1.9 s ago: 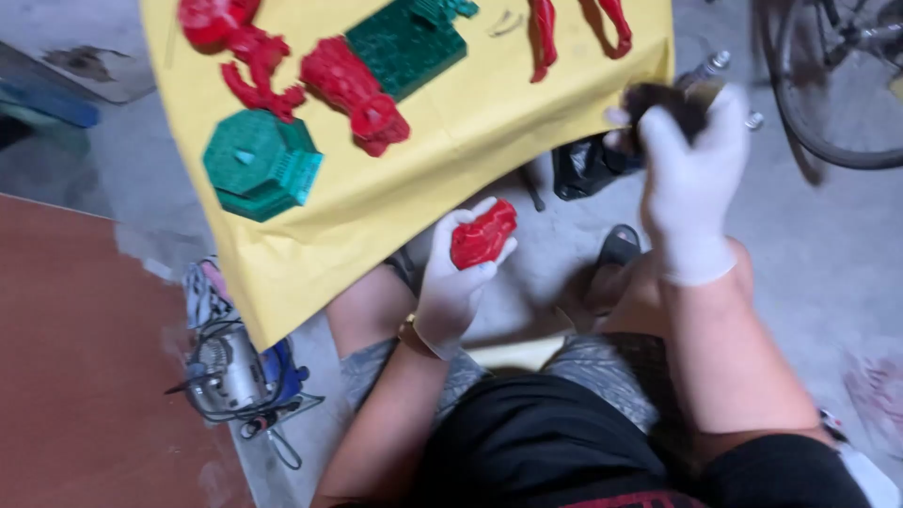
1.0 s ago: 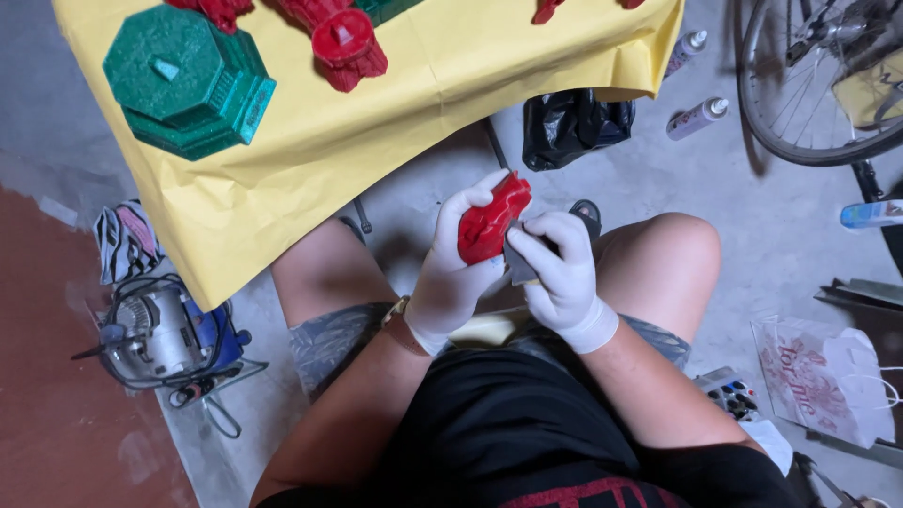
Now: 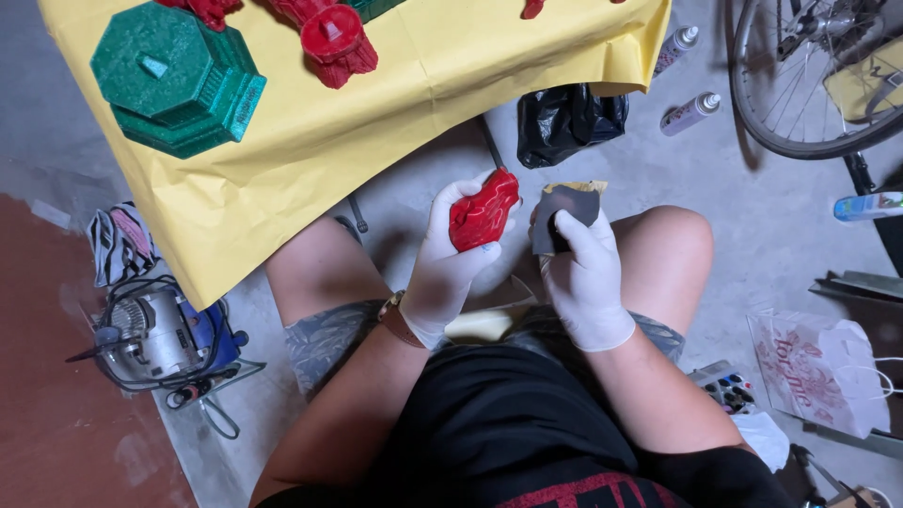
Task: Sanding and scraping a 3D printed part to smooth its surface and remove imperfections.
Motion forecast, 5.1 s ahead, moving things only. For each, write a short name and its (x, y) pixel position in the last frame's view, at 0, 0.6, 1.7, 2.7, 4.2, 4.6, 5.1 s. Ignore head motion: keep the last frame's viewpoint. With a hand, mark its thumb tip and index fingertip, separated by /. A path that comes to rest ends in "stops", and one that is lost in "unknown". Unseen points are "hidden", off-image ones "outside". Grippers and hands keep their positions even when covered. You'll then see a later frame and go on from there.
red 3D printed draped figure part: (483, 212) (493, 225) (499, 230) (488, 223) (495, 228) stops
folded dark gray sandpaper: (564, 214) (547, 260) (540, 270) (522, 283) (570, 253) (535, 273) (554, 271)
left hand: (508, 247)/(482, 179) (526, 263)/(496, 190) (526, 276)/(498, 200) (502, 249)/(484, 188) (483, 234)/(482, 199) (495, 249)/(494, 182) (513, 282)/(483, 173)
right hand: (553, 213)/(560, 207) (522, 245)/(541, 249) (532, 294)/(532, 259) (507, 300)/(511, 269) (553, 255)/(558, 243) (536, 297)/(525, 242) (540, 262)/(537, 245)

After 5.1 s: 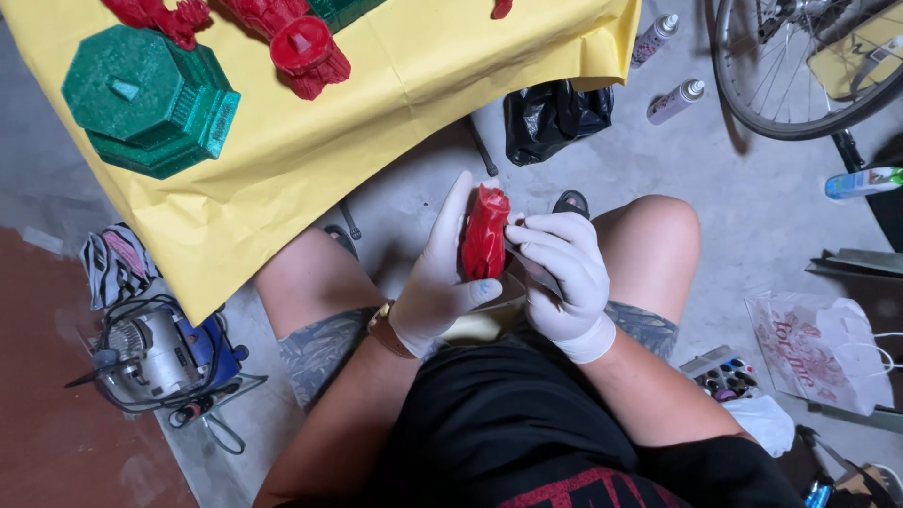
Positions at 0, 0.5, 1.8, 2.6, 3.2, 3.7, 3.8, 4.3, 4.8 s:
red 3D printed draped figure part: (484, 233) (479, 233) (476, 251) (477, 250) (479, 251) (477, 246) (478, 248) (476, 251) (500, 267)
folded dark gray sandpaper: (538, 270) (531, 280) (515, 287) (525, 285) (525, 281) (549, 269) (551, 270) (554, 260) (559, 305)
left hand: (499, 282)/(465, 175) (512, 266)/(467, 188) (492, 242)/(473, 213) (499, 239)/(475, 211) (501, 238)/(477, 207) (511, 264)/(475, 207) (517, 267)/(478, 207) (514, 277)/(474, 209) (499, 245)/(517, 218)
right hand: (524, 261)/(520, 245) (519, 273)/(514, 257) (503, 292)/(501, 277) (520, 296)/(511, 270) (529, 303)/(512, 271) (552, 295)/(541, 257) (553, 281)/(543, 255) (568, 256)/(565, 236) (550, 330)/(547, 296)

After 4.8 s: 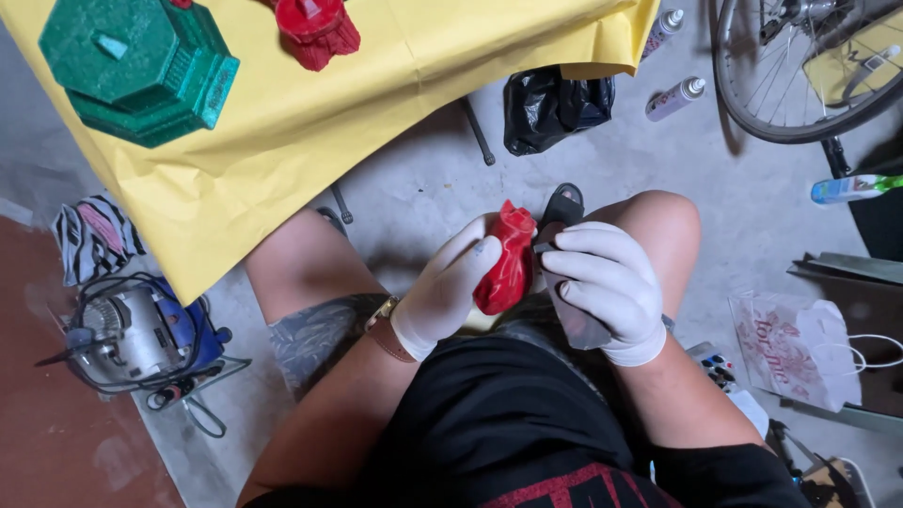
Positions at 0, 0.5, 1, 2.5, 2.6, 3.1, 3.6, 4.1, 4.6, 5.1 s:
red 3D printed draped figure part: (506, 258) (513, 263) (510, 262) (495, 249) (492, 251) (488, 246) (485, 251) (488, 247) (484, 248) (476, 230)
folded dark gray sandpaper: (570, 299) (550, 313) (548, 313) (532, 309) (557, 283) (543, 299) (515, 298) (512, 305) (506, 317) (523, 333)
left hand: (508, 235)/(526, 208) (519, 236)/(530, 222) (512, 234)/(530, 237) (500, 212)/(503, 249) (503, 219)/(502, 245) (492, 216)/(503, 227) (481, 214)/(500, 231) (493, 206)/(490, 248) (481, 205)/(495, 226) (480, 202)/(497, 193)
right hand: (561, 324)/(558, 289) (531, 335)/(535, 282) (528, 332)/(531, 285) (518, 333)/(515, 283) (540, 300)/(541, 249) (516, 283)/(518, 269) (495, 301)/(505, 266) (493, 300)/(499, 270) (488, 320)/(491, 287) (492, 316)/(493, 303)

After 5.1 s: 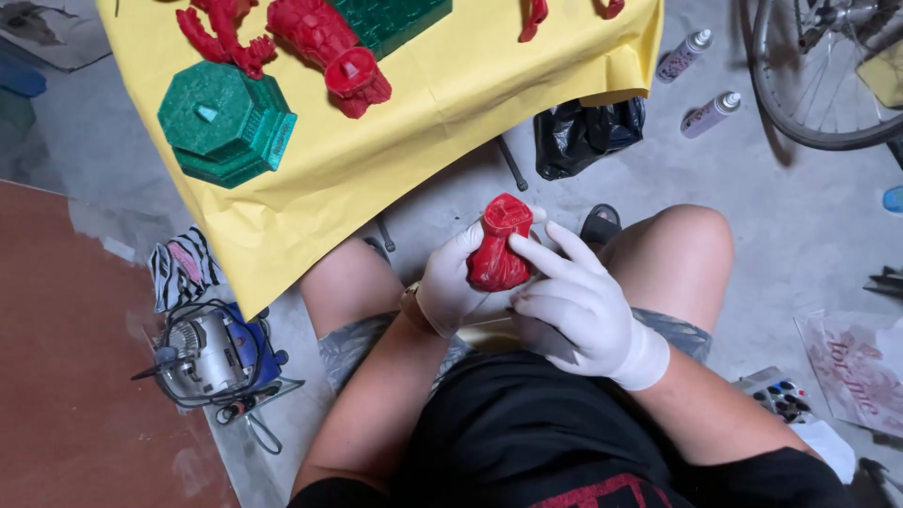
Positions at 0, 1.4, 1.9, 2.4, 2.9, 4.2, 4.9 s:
red 3D printed draped figure part: (499, 244) (491, 223) (495, 210) (501, 222) (512, 233) (537, 226) (536, 229)
folded dark gray sandpaper: (540, 333) (534, 343) (521, 304) (592, 289) (574, 274) (592, 257) (579, 254)
left hand: (501, 219)/(518, 210) (482, 194)/(504, 157) (490, 192)/(503, 160) (501, 199)/(514, 175) (514, 196)/(528, 190) (559, 226)/(557, 185) (535, 220)/(551, 200)
right hand: (511, 318)/(511, 306) (534, 345)/(512, 316) (520, 288)/(506, 275) (564, 278)/(569, 265) (551, 278)/(557, 250) (562, 235)/(578, 227) (557, 232)/(562, 230)

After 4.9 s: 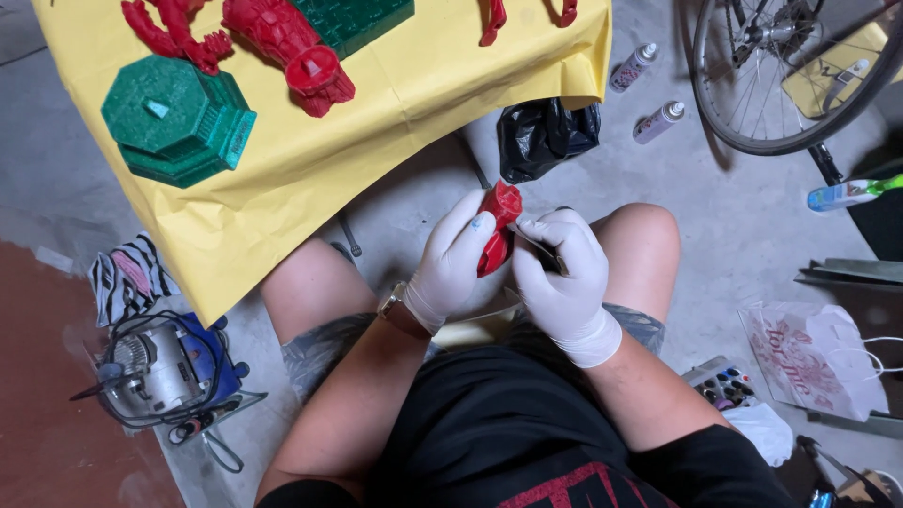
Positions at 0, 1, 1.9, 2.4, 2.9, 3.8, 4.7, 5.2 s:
red 3D printed draped figure part: (498, 227) (495, 225) (480, 234) (488, 233) (468, 228) (444, 190) outside outside
folded dark gray sandpaper: (539, 250) (516, 257) (539, 254) (520, 247) (555, 234) (537, 198) (502, 197) (497, 198)
left hand: (497, 219)/(512, 199) (487, 216)/(502, 203) (484, 209)/(508, 204) (494, 206)/(514, 227) (456, 200)/(487, 197) (458, 209)/(442, 160) outside outside
right hand: (518, 229)/(523, 227) (502, 264)/(511, 238) (509, 238)/(524, 235) (512, 235)/(514, 231) (530, 221)/(548, 211) (541, 185)/(540, 185) (505, 190)/(499, 174) (501, 193)/(492, 182)

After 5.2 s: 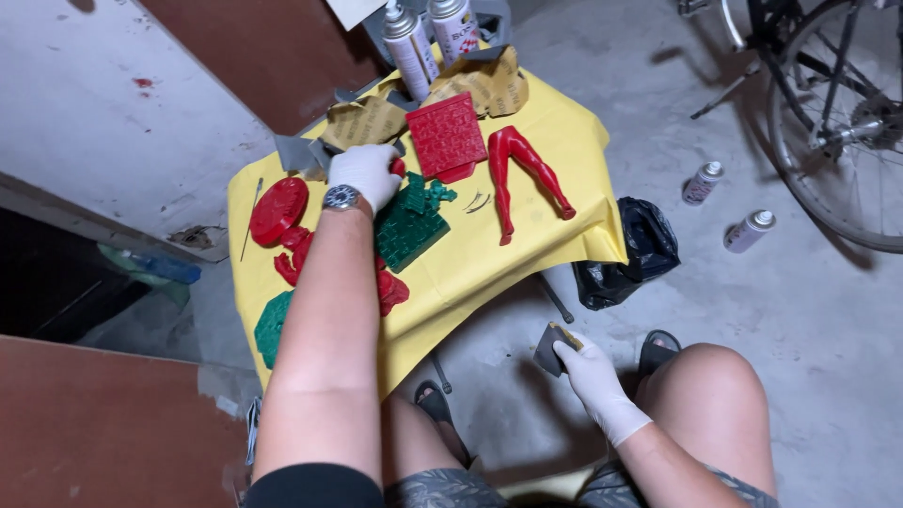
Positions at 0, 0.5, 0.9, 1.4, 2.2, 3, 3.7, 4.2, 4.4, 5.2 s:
folded dark gray sandpaper: (556, 349) (554, 346) (552, 346) (541, 350) (530, 355) (531, 354) (537, 353) (543, 355) (543, 355) (521, 358)
small red 3D printed piece: (398, 168) (471, 347) (503, 356) (514, 356) (522, 360) (527, 361) (528, 360) (527, 362) (526, 361) (513, 360)
left hand: (395, 176)/(399, 166) (471, 359)/(460, 322) (501, 362)/(502, 341) (520, 361)/(514, 341) (530, 363)/(518, 352) (531, 366)/(522, 354) (533, 366)/(525, 353) (533, 368)/(525, 355) (533, 366)/(522, 354) (521, 359)/(520, 356)
right hand: (557, 345)/(550, 332) (545, 333)/(550, 323) (550, 339)/(549, 328) (533, 340)/(534, 335) (534, 351)/(528, 348) (537, 345)/(528, 347) (543, 344)/(533, 348) (554, 349)/(542, 352) (554, 356)/(541, 358) (530, 370)/(520, 347)

